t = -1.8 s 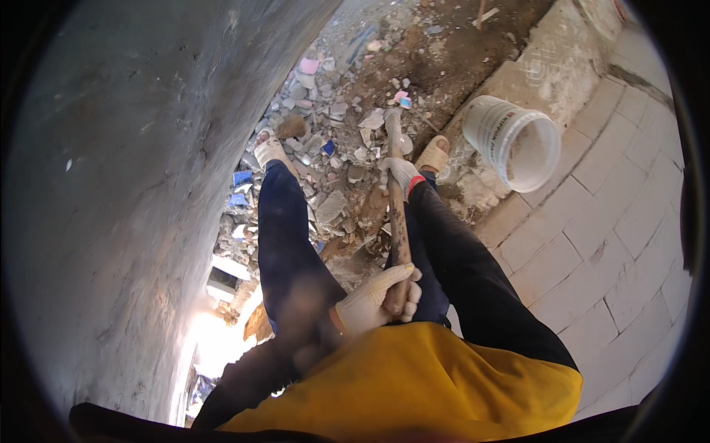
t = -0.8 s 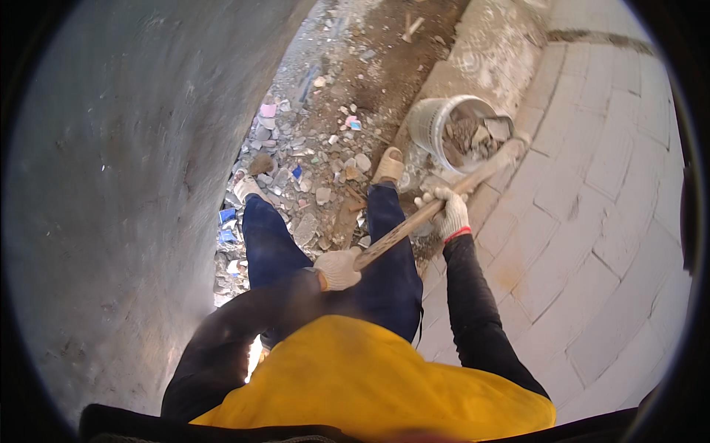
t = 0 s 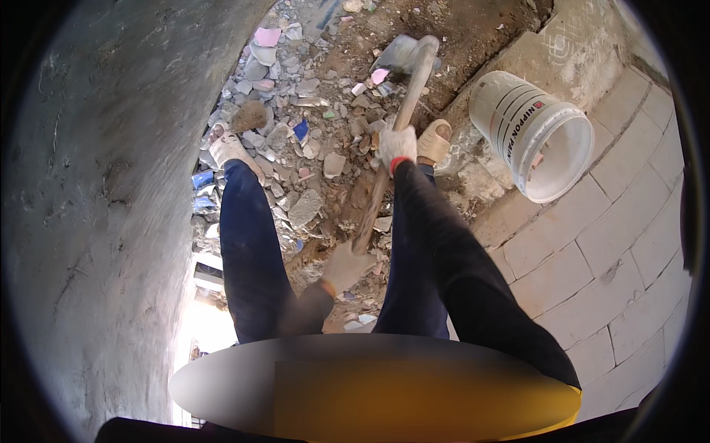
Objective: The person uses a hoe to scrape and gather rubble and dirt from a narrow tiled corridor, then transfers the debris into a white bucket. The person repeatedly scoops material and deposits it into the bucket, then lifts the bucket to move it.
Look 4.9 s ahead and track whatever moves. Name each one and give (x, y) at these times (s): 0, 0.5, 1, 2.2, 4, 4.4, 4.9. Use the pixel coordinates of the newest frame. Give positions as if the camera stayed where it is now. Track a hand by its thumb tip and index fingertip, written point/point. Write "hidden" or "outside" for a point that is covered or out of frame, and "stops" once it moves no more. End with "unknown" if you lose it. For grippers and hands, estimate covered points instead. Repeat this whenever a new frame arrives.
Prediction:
wooden-handled hoe: (402, 124) (348, 204) (476, 282) (469, 128) (571, 392) (486, 262) (528, 63)
left hand: (376, 259)/(367, 258) (352, 312)/(354, 320) (480, 420)/(480, 414) (386, 229)/(374, 215) outside (357, 303)/(354, 283) (458, 199)/(445, 180)
right hand: (386, 129)/(385, 131) (338, 184)/(339, 185) (444, 196)/(453, 200) (498, 68)/(495, 79) (598, 310)/(589, 305) (501, 238)/(499, 236) (511, 58)/(511, 62)

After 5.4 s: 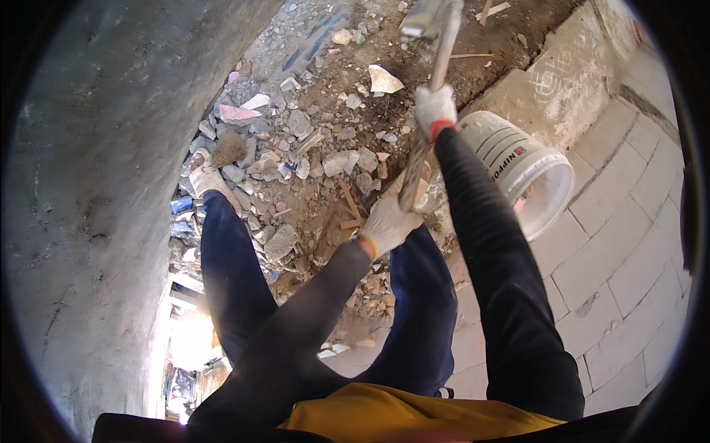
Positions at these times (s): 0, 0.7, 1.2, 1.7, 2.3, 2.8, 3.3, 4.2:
wooden-handled hoe: (433, 97) (302, 235) (354, 292) (509, 425) (449, 292) (622, 328) (346, 107) (444, 122)
left hand: (418, 215)/(409, 209) (308, 349)/(306, 354) (374, 395)/(374, 403) outside (324, 326)/(325, 309) (511, 407)/(510, 393) (306, 220)/(302, 221) (373, 249)/(366, 245)
right hand: (419, 91)/(433, 94) (296, 229)/(305, 234) (332, 236)/(335, 241) (512, 349)/(510, 346) (466, 278)/(467, 273) (643, 292)/(636, 284) (326, 108)/(327, 110) (434, 115)/(421, 124)

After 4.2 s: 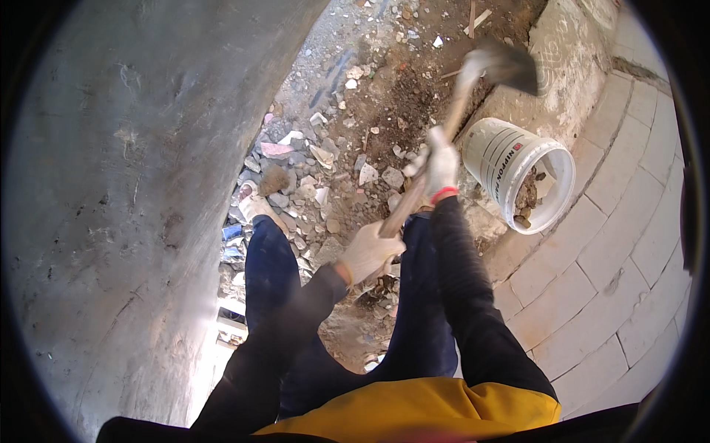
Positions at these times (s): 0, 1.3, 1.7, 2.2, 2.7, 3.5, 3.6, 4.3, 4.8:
wooden-handled hoe: (444, 135) (356, 164) (460, 150) (362, 166) (429, 153) (420, 154) (350, 173) (422, 151) (463, 161)
left hand: (401, 244)/(395, 243) (344, 268)/(339, 269) (393, 258)/(387, 251) (333, 276)/(329, 276) (360, 231)/(357, 223) (361, 235)/(360, 227) (338, 267)/(336, 264) (364, 240)/(363, 231) (397, 271)/(395, 264)
right hand: (437, 131)/(428, 140) (351, 163)/(342, 181) (467, 138)/(445, 149) (357, 170)/(347, 184) (434, 133)/(418, 141) (424, 131)/(412, 138) (359, 155)/(351, 164) (425, 132)/(414, 140) (466, 143)/(453, 152)

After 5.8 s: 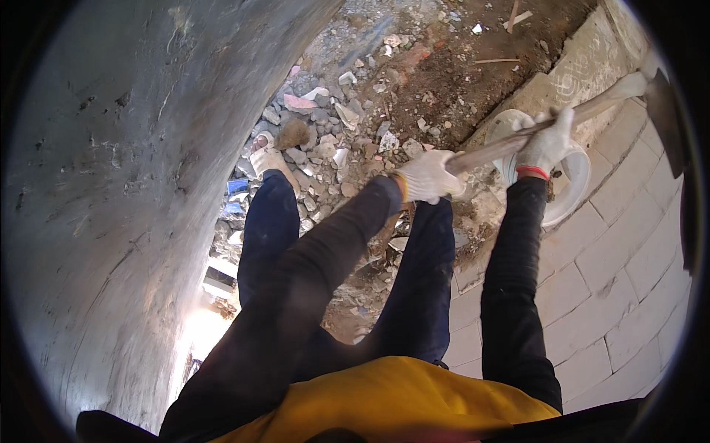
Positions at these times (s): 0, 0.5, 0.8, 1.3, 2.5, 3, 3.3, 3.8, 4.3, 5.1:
wooden-handled hoe: (549, 125) (407, 141) (554, 124) (431, 133) (476, 110) (399, 145) (462, 90) (345, 121) (426, 68) (417, 64)
left hand: (446, 192)/(443, 182) (386, 270)/(379, 270) (455, 193)/(450, 183) (399, 262)/(392, 258) (402, 191)/(394, 183) (375, 270)/(359, 261) (401, 197)/(387, 186) (361, 242)/(353, 245) (394, 173)/(380, 172) (418, 177)/(403, 179)
right hand: (553, 113)/(532, 112) (405, 137)/(393, 153) (560, 111)/(542, 107) (426, 128)/(414, 143) (484, 85)/(466, 94) (389, 142)/(383, 156) (457, 59)/(454, 69) (333, 133)/(338, 139) (412, 69)/(412, 74) (403, 66)/(410, 72)

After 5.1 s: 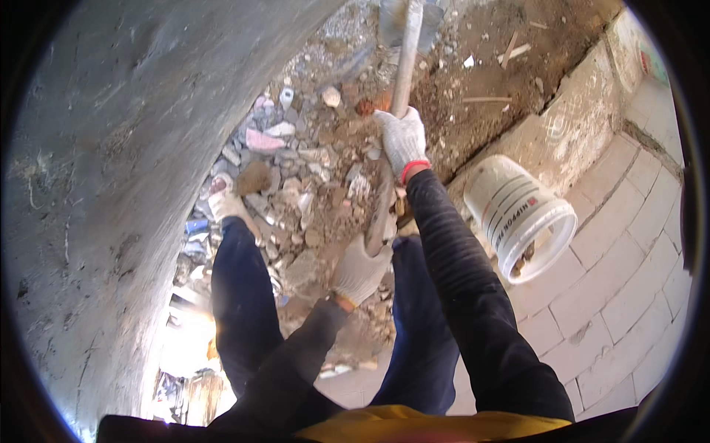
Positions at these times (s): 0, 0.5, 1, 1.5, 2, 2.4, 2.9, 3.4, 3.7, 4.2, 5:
wooden-handled hoe: (399, 111) (375, 99) (354, 171) (413, 132) (435, 161) (463, 140) (358, 231) (471, 168) (387, 236) (478, 150) (477, 146)
left hand: (389, 246)/(371, 244) (344, 195)/(326, 188) (323, 302)/(307, 295) (371, 239)/(358, 230) (379, 278)/(367, 273) (407, 246)/(393, 238) (354, 347)/(347, 350) (413, 261)/(401, 260) (360, 343)/(350, 341) (439, 227)/(424, 225) (434, 228)/(419, 224)
right hand: (382, 112)/(390, 119) (373, 66)/(372, 75) (333, 175)/(335, 183) (400, 125)/(400, 132) (415, 157)/(414, 162) (442, 136)/(441, 147) (340, 236)/(344, 245) (451, 166)/(449, 173) (367, 251)/(370, 248) (470, 132)/(464, 139) (463, 133)/(460, 136)

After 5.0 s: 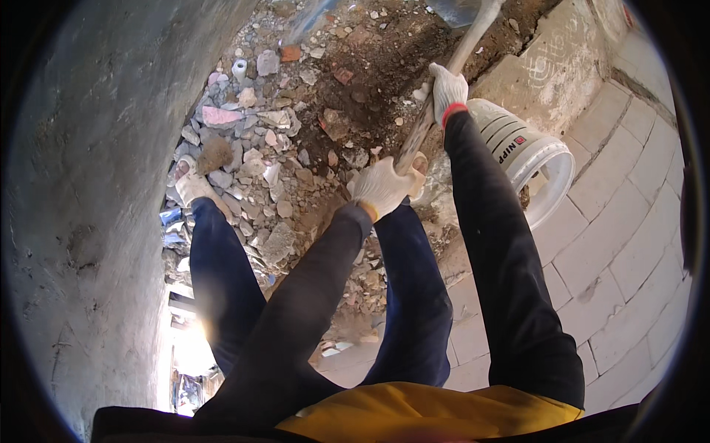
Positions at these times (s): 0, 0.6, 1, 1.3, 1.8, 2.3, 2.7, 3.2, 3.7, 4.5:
wooden-handled hoe: (446, 80) (352, 165) (310, 249) (334, 272) (477, 402) (547, 428) (525, 292) (505, 312) (383, 186) (528, 323)
left hand: (409, 176)/(393, 174) (341, 293)/(327, 291) (321, 361)/(315, 363) (354, 360)/(355, 368) outside outside (372, 317)/(381, 302) (362, 416)/(348, 385) (361, 229)/(345, 204) unknown
right hand: (429, 69)/(427, 73) (339, 186)/(342, 186) (299, 247)/(295, 252) (315, 235)/(315, 236) (455, 311)/(453, 310) (574, 366)/(566, 363) (525, 265)/(517, 270) (464, 277)/(459, 274) (447, 314)/(443, 294) (517, 287)/(511, 279)

